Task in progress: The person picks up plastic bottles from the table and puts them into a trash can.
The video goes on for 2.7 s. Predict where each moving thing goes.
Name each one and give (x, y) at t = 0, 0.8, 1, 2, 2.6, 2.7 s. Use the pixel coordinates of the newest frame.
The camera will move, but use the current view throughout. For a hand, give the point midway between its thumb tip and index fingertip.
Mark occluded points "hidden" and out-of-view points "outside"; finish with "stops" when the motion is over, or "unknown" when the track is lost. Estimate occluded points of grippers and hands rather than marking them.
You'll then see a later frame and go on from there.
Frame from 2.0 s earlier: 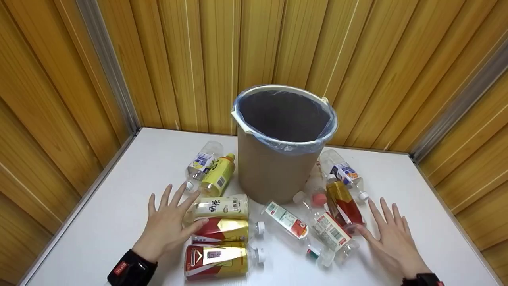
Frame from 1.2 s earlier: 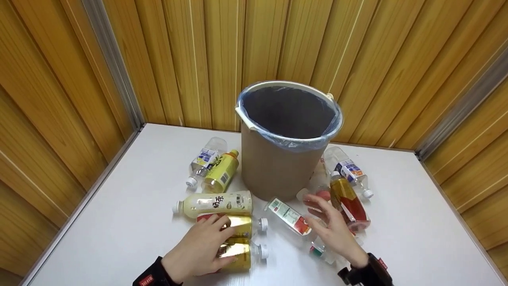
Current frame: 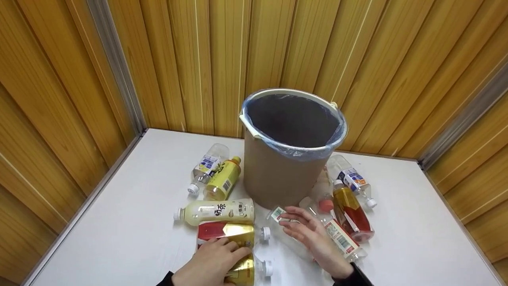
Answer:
red and gold labeled bottle: (234, 270) (256, 233) (264, 226) (293, 195) (304, 111) (302, 105)
left hand: (252, 272) (264, 225) (266, 212) (259, 183) (267, 172) (266, 172)
right hand: (293, 219) (288, 213) (286, 213) (308, 191) (318, 113) (316, 104)

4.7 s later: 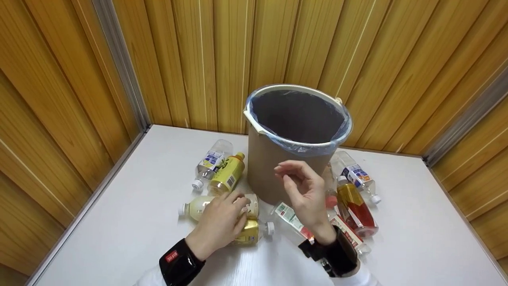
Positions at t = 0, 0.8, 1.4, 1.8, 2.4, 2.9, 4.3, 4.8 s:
red and gold labeled bottle: (238, 233) (236, 233) (237, 235) (238, 238) (238, 235) (239, 224) (253, 208) (264, 206)
cream milk tea bottle: (220, 207) (220, 207) (220, 207) (220, 207) (220, 207) (220, 207) (220, 207) (219, 219)
left hand: (253, 210) (248, 230) (244, 237) (245, 241) (243, 236) (241, 228) (249, 206) (244, 217)
right hand: (285, 174) (275, 204) (275, 211) (275, 213) (282, 211) (288, 209) (267, 210) (275, 207)

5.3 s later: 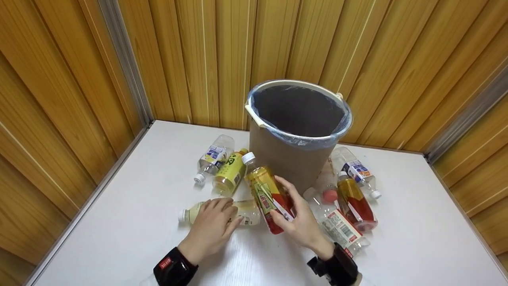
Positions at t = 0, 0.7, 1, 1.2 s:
red and gold labeled bottle: (268, 195) (279, 142) (287, 105) (290, 93)
right hand: (277, 197) (290, 145) (298, 107) (301, 93)

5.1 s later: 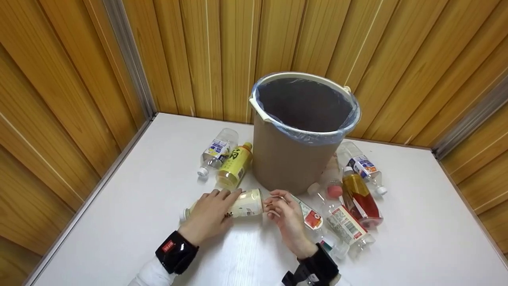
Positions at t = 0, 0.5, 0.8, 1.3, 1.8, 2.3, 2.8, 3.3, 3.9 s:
cream milk tea bottle: (226, 207) (238, 199) (248, 190) (253, 188) (256, 193) (264, 193) (274, 173) (301, 122) (309, 85)
left hand: (242, 206) (248, 197) (253, 189) (256, 184) (257, 187) (247, 184) (250, 175) (264, 160) (272, 156)
right hand: (276, 200) (285, 195) (285, 193) (272, 190) (268, 195) (274, 195) (288, 175) (318, 121) (321, 83)

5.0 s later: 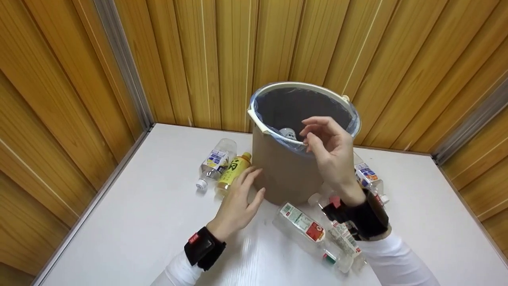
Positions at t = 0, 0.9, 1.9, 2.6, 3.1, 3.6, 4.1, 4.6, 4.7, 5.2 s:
clear bottle with green cap: (305, 229) (305, 229) (302, 233) (302, 231) (299, 224) (296, 228) (294, 229) (295, 227) (297, 225) (317, 200)
left hand: (267, 182) (288, 224) (281, 235) (275, 218) (280, 201) (277, 201) (270, 200) (264, 196) (264, 195) (268, 175)
right hand: (310, 136) (305, 201) (302, 235) (304, 230) (301, 227) (300, 230) (300, 231) (302, 228) (304, 226) (325, 201)

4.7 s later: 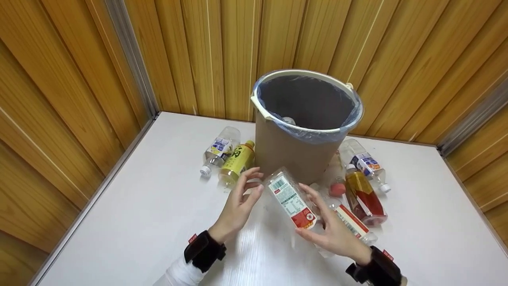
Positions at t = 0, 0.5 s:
clear bottle with green cap: (297, 209) (316, 184)
left hand: (265, 180) (269, 160)
right hand: (304, 210) (325, 185)

